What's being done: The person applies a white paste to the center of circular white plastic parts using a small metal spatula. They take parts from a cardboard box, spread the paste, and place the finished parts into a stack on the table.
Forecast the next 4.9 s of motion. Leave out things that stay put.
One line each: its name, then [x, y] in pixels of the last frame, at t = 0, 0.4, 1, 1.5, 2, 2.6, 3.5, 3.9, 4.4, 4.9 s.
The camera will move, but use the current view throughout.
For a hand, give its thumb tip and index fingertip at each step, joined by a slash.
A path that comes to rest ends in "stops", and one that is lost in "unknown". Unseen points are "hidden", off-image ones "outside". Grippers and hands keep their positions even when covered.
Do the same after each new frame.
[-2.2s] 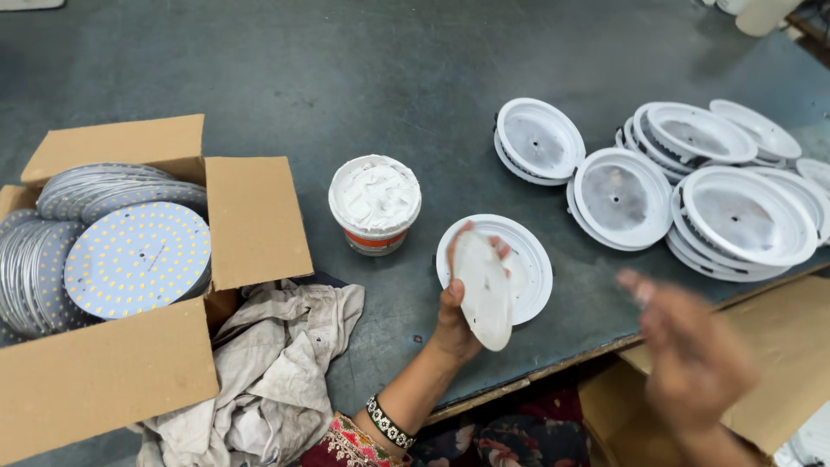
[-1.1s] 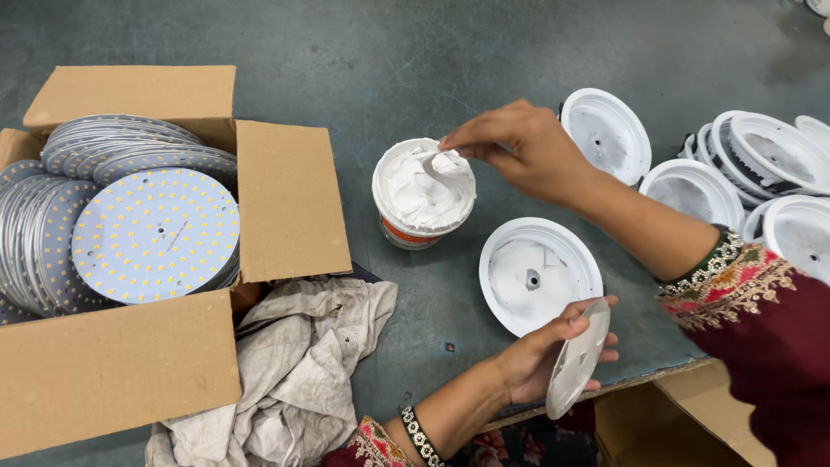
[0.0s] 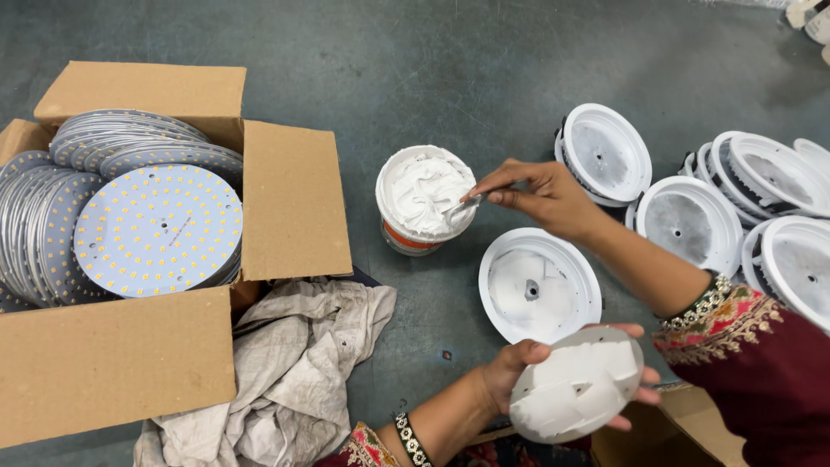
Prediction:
round LED circuit board: [577, 385] [582, 392] [553, 347] [527, 298] [531, 306] [526, 304] [524, 303] [516, 299] [511, 296] [504, 289]
small flat metal spatula: [472, 202] [483, 196] [516, 150] [604, 271] [559, 262] [551, 257] [570, 271] [551, 285] [523, 281] [513, 308]
left hand: [539, 344]/[622, 342] [532, 347]/[629, 351] [473, 306]/[574, 271] [495, 304]/[515, 220] [506, 314]/[523, 225] [497, 301]/[523, 226] [500, 301]/[519, 226] [493, 297]/[509, 225] [497, 303]/[499, 222] [468, 292]/[488, 220]
right hand: [490, 201]/[473, 195] [493, 196]/[479, 190] [537, 147]/[518, 136] [611, 282]/[598, 258] [571, 282]/[565, 258] [577, 279]/[569, 257] [575, 277]/[567, 257] [572, 298]/[565, 277] [544, 305]/[537, 279] [535, 339]/[532, 317]

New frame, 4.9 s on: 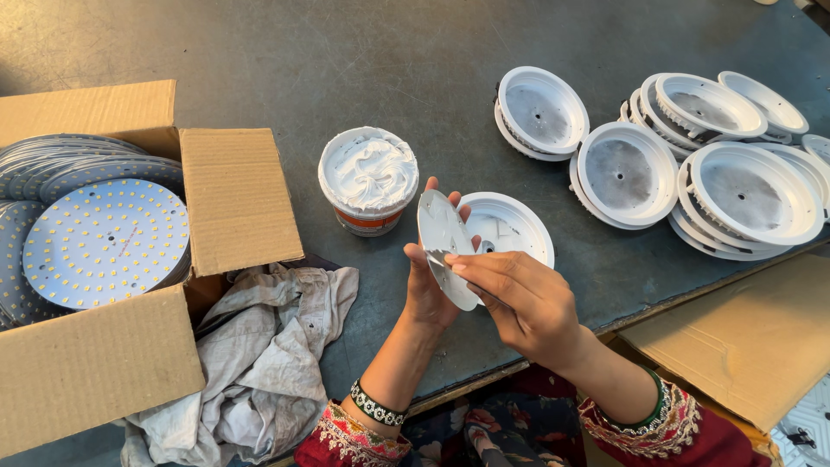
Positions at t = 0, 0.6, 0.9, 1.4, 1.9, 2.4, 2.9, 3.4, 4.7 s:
round LED circuit board: [447, 249] [443, 248] [431, 247] [432, 251] [462, 270] [457, 268] [468, 278] [460, 275] [503, 231]
small flat metal spatula: [445, 261] [462, 287] [469, 317] [466, 290] [521, 241] [522, 301] [497, 234] [501, 230] [669, 306]
left hand: [406, 254]/[430, 188] [408, 242]/[423, 188] [394, 240]/[412, 187] [395, 242]/[421, 188] [448, 276]/[472, 196] [437, 274]/[464, 198] [463, 292]/[482, 205] [430, 260]/[488, 203] [555, 263]/[523, 176]
right hand: [471, 287]/[461, 265] [490, 312]/[479, 290] [498, 336]/[489, 316] [494, 315]/[482, 291] [540, 255]/[533, 236] [530, 314]/[517, 293] [516, 264]/[512, 241] [536, 254]/[525, 232] [692, 307]/[675, 298]

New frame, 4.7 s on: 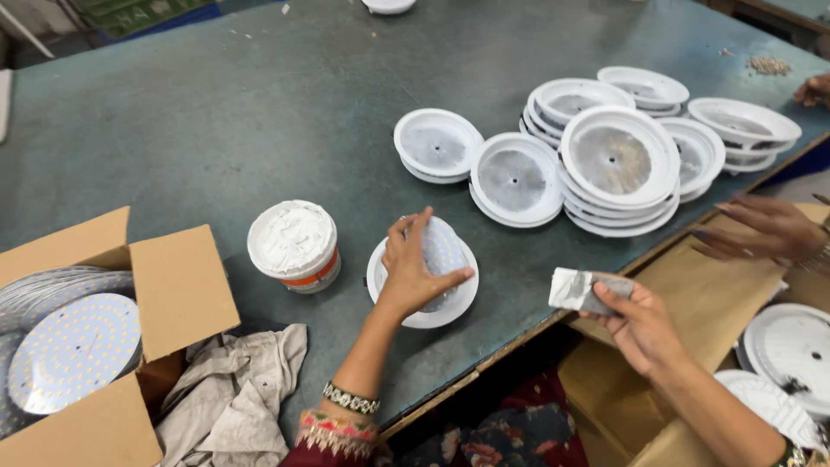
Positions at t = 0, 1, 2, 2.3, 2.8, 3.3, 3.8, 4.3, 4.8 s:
round LED circuit board: [438, 263] [422, 286] [419, 289] [419, 289] [424, 283] [420, 170] [364, 130] [410, 72] [410, 72]
small flat metal spatula: [587, 292] [583, 307] [574, 313] [577, 316] [579, 303] [587, 292] [587, 316] [577, 298] [566, 280]
round white light housing: [421, 278] [421, 278] [421, 278] [421, 278] [428, 281] [423, 168] [365, 128] [410, 70] [410, 70]
left hand: [465, 279]/[423, 214] [433, 307]/[428, 281] [240, 447]/[240, 441] outside/[250, 453] [448, 330]/[452, 308] [436, 198]/[436, 185] [372, 144]/[375, 143] [366, 118]/[362, 110] [471, 203]/[457, 176]
right hand: [604, 287]/[592, 283] [598, 300]/[586, 296] [588, 305]/[575, 302] [590, 307]/[579, 304] [591, 295]/[580, 290] [601, 287]/[591, 283] [597, 291]/[585, 286] unknown

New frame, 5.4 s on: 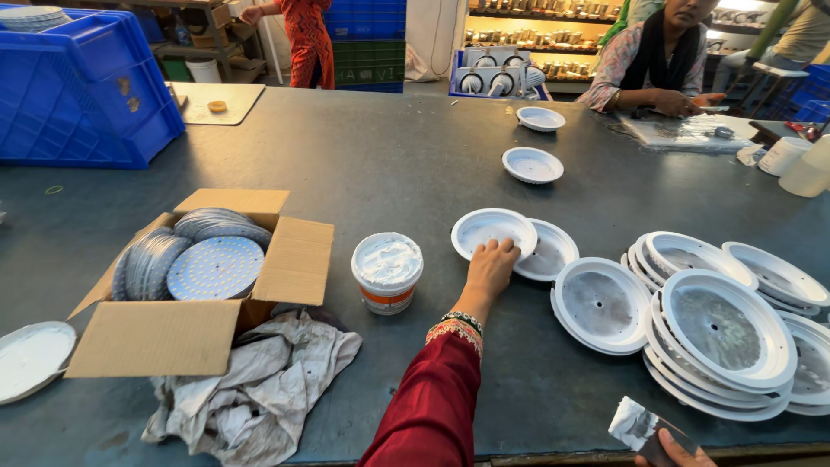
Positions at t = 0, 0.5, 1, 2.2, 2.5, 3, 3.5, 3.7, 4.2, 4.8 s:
small flat metal spatula: [647, 432] [678, 434] [701, 448] outside outside [672, 461] [672, 455] [681, 460] outside outside
round white light housing: [494, 236] [515, 290] [491, 351] [509, 357] [502, 357] [504, 363] [512, 370] [516, 372] [522, 379] [521, 385]
left hand: [506, 265]/[515, 258] [521, 335]/[539, 316] [489, 400]/[508, 389] [343, 399]/[334, 377] [461, 387]/[446, 356] [470, 380]/[465, 371] [474, 334]/[473, 328] [479, 334]/[478, 327] [487, 337]/[483, 331] [486, 336]/[485, 336]
right hand: [654, 413]/[638, 404] [707, 437]/[707, 419] [726, 457]/[726, 444] outside outside/[700, 462] [700, 462]/[686, 450] [699, 457]/[685, 444] [707, 460]/[694, 448] outside outside

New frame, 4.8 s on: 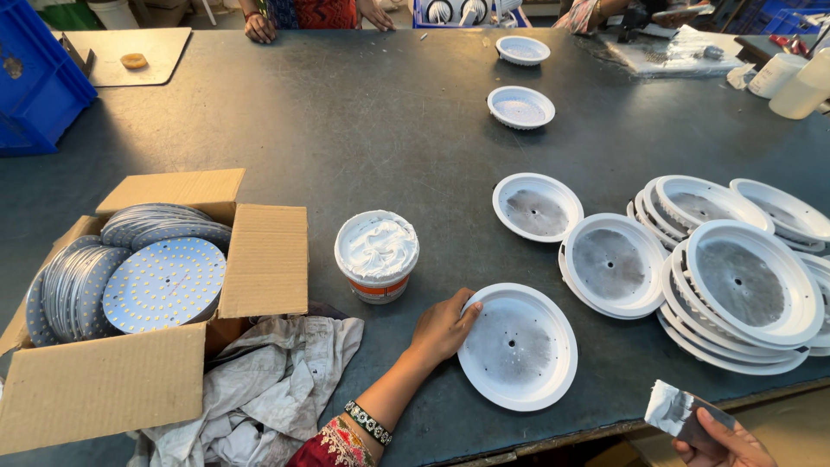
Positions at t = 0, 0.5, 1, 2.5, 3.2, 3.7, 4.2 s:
small flat metal spatula: [685, 415] [685, 418] [689, 415] [498, 307] [498, 336] [518, 328] [539, 351]
left hand: [479, 304]/[476, 302] [480, 304]/[477, 304] [481, 305]/[479, 304] [476, 300]/[485, 296] [474, 301]/[482, 295] [476, 304]/[483, 298] [462, 298]/[469, 290]
right hand: [705, 411]/[687, 400] [709, 415]/[689, 404] [714, 414]/[694, 402] [516, 323]/[502, 309] [511, 361]/[492, 341] [538, 350]/[519, 334] [558, 375]/[544, 351]

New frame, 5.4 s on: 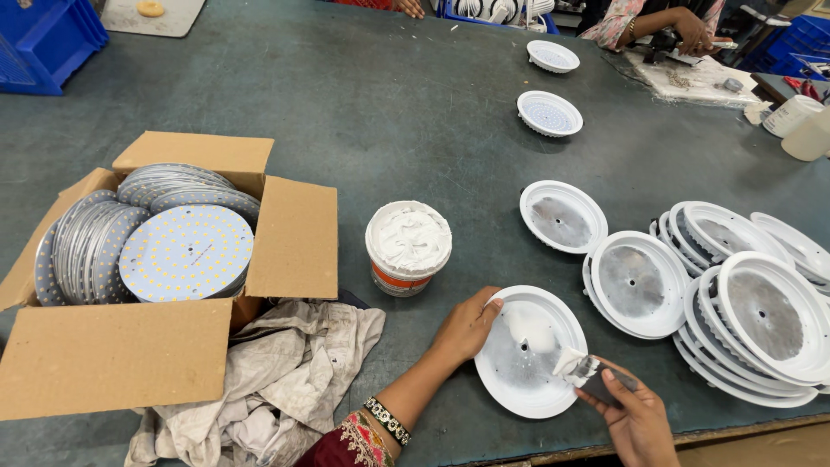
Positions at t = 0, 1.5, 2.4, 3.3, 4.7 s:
small flat metal spatula: [587, 368] [617, 361] [645, 377] [642, 375] [545, 343]
round white light housing: [529, 352] [502, 359] [537, 369] [538, 368] [540, 376]
left hand: [498, 300]/[503, 298] [507, 295]/[506, 293] [520, 316]/[525, 313] [523, 316]/[523, 314] [520, 331]/[526, 326]
right hand: [612, 372]/[594, 362] [637, 356]/[621, 344] [669, 373]/[647, 365] [667, 369]/[649, 363] [557, 362]/[547, 346]

